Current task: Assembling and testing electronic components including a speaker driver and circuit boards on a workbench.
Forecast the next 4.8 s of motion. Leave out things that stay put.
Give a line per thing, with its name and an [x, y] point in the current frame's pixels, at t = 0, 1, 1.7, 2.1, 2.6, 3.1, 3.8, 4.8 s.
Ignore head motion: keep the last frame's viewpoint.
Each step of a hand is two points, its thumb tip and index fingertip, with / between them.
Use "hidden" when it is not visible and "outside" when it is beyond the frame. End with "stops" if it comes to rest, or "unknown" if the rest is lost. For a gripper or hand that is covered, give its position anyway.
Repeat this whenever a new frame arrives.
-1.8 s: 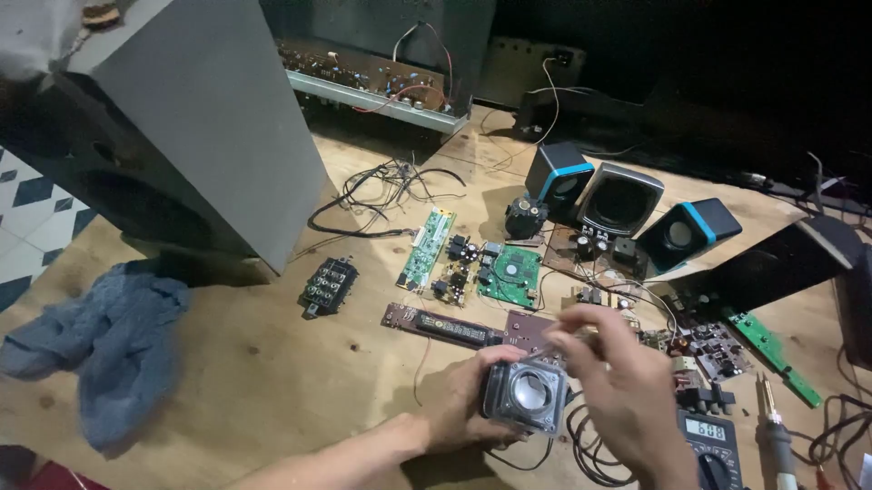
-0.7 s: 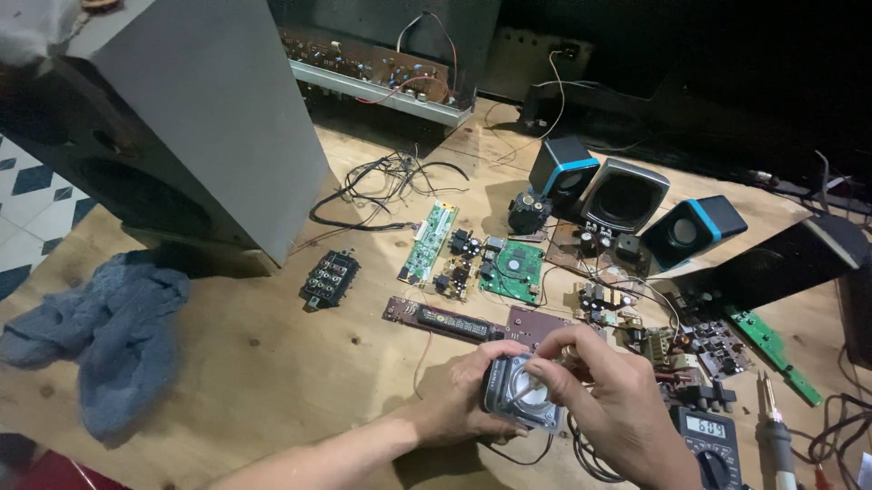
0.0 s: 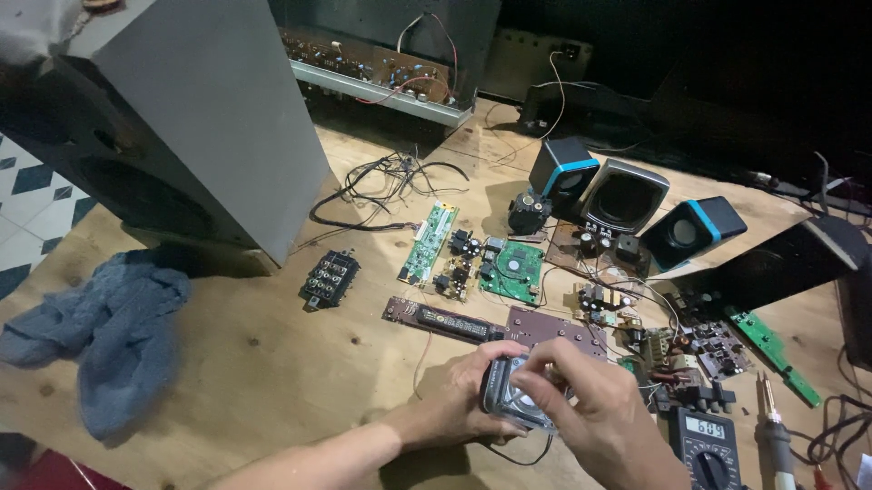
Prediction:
right hand: [523, 380]/[533, 385] [541, 398]/[530, 352] [541, 393]/[532, 347] [543, 374]/[526, 338] [528, 386]/[513, 350] [535, 380]/[518, 342] [528, 399]/[525, 377] [520, 391]/[527, 380]

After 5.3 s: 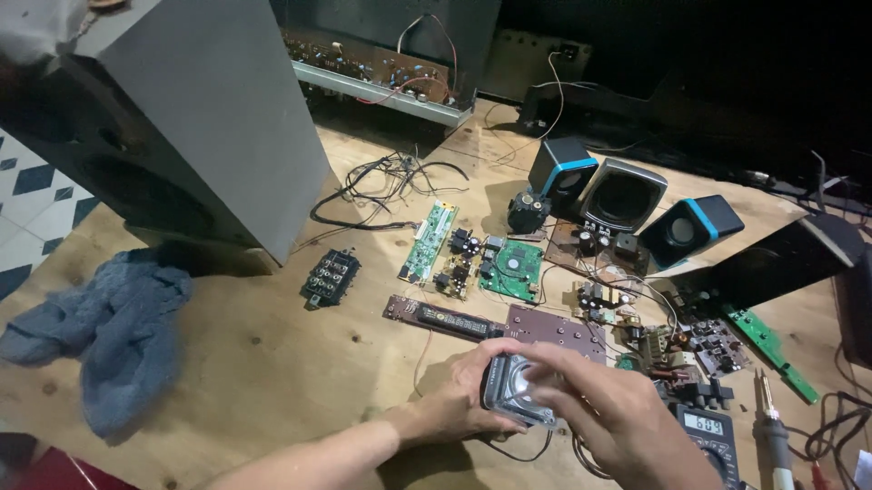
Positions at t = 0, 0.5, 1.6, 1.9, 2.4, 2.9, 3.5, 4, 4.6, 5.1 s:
small screwdriver: [541, 376] [529, 376] [618, 389] [600, 388] [597, 388] [596, 389] [594, 399] [579, 401] [585, 408] [569, 411]
right hand: [544, 395]/[517, 341] [526, 392]/[510, 361] [617, 386]/[612, 367] [593, 387]/[588, 387] [585, 386]/[583, 387] [588, 388]/[576, 388] [582, 403]/[571, 404] [588, 378]/[565, 400] [598, 375]/[566, 403] [594, 397]/[568, 426]

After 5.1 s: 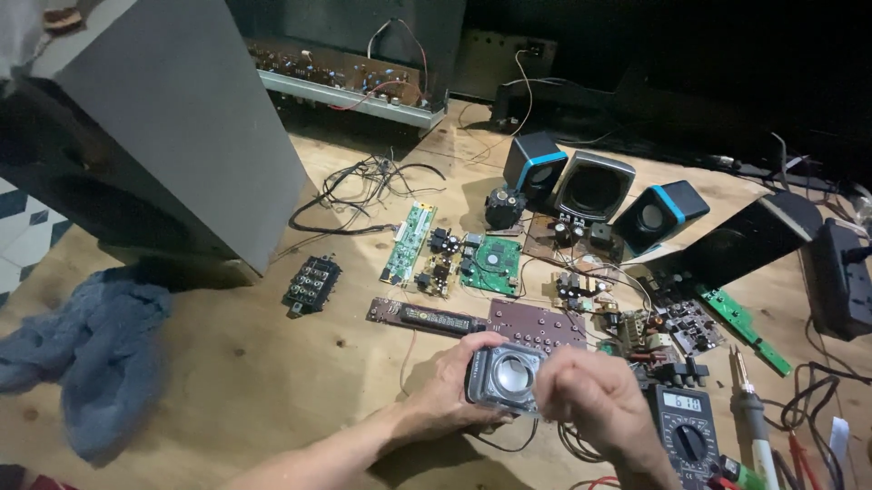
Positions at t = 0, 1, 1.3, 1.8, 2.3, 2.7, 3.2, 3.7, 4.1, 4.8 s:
small screwdriver: [542, 395] [558, 382] [563, 376] [562, 372] [560, 369] [558, 369] [561, 370] [563, 376] [563, 376] [608, 373]
left hand: [508, 417]/[506, 342] [504, 419]/[504, 341] [506, 421]/[504, 341] [508, 422]/[505, 342] [508, 423]/[503, 341] [506, 421]/[505, 341] [507, 424]/[506, 341] [507, 422]/[505, 342] [508, 422]/[504, 344] [536, 391]/[542, 392]
right hand: [564, 379]/[542, 409] [570, 349]/[571, 353] [562, 369]/[559, 354] [551, 375]/[546, 339] [551, 368]/[543, 337] [566, 371]/[549, 329] [567, 370]/[545, 328] [559, 374]/[549, 331] [553, 374]/[543, 343] [617, 378]/[608, 320]

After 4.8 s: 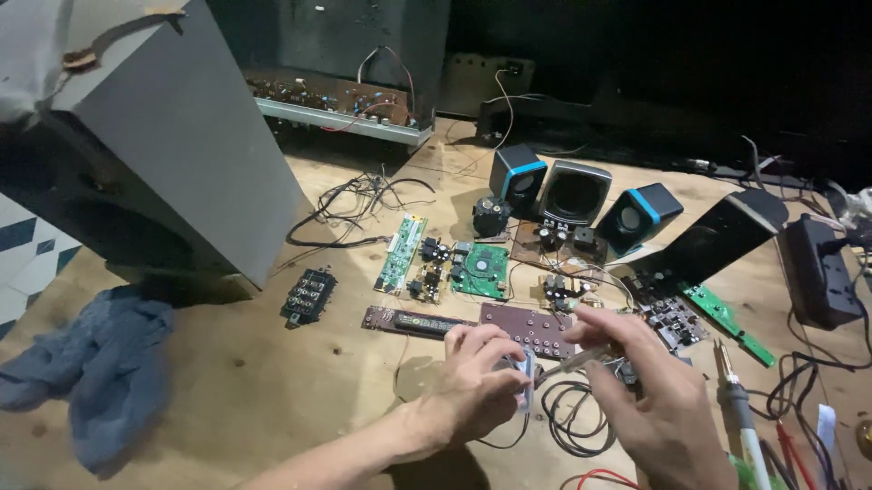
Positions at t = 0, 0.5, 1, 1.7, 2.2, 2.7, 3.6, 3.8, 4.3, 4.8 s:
small screwdriver: [579, 359] [582, 358] [568, 368] [563, 365] [556, 371] [547, 379] [538, 380] [541, 379] [549, 379] [548, 387]
left hand: [522, 386]/[526, 385] [528, 394]/[518, 387] [523, 404]/[520, 387] [519, 408]/[518, 394] [521, 401]/[518, 388] stops
right hand: [588, 364]/[577, 310] [597, 361]/[586, 305] [575, 370]/[567, 311] [567, 369]/[559, 311] [565, 380]/[546, 328] [542, 402]/[531, 346] [536, 389]/[519, 343] [536, 388]/[512, 352] [541, 387]/[524, 334] [553, 395]/[514, 348]

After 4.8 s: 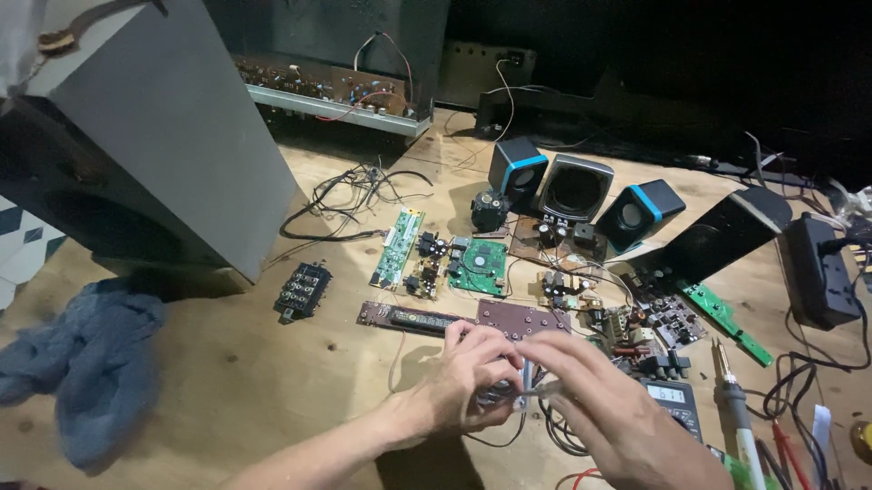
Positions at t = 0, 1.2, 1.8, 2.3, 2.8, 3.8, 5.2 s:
small screwdriver: [548, 389] [528, 378] [531, 386] [544, 368] [543, 381] [528, 388] [534, 346]
left hand: [516, 402]/[519, 385] [516, 403]/[515, 387] [518, 407]/[518, 383] [522, 408]/[517, 387] [518, 405]/[517, 382] [507, 417]/[510, 347] [500, 413]/[498, 333]
right hand: [553, 398]/[513, 349] [526, 395]/[511, 342] [541, 403]/[498, 370] [531, 377]/[534, 378] [537, 391]/[521, 383] [570, 345]/[553, 376] [577, 297]/[570, 344]

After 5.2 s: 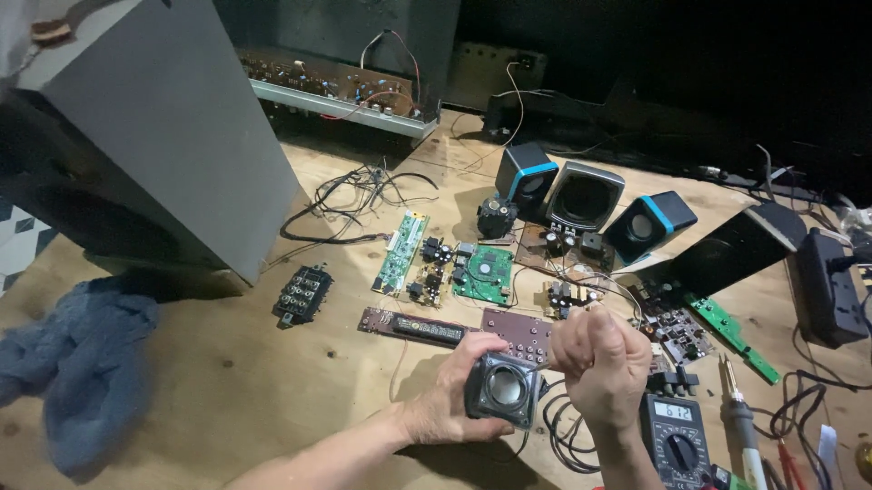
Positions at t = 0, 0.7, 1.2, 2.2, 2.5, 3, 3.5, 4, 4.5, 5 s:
small screwdriver: [548, 365] [546, 366] [543, 365] [530, 361] [544, 367] [517, 362] [497, 354] stops
left hand: [509, 432]/[507, 348] [508, 431]/[507, 349] [508, 433]/[508, 348] [509, 433]/[508, 347] [508, 432]/[506, 345] [501, 430]/[496, 342] [496, 430]/[490, 337] stops
right hand: [595, 316]/[585, 364] [585, 331]/[581, 376] [577, 342]/[582, 381] [553, 348]/[555, 384] [590, 319]/[570, 360] [587, 322]/[567, 368] [558, 308]/[543, 353] [544, 317]/[533, 360] [519, 310]/[514, 349] [561, 308]/[536, 352]

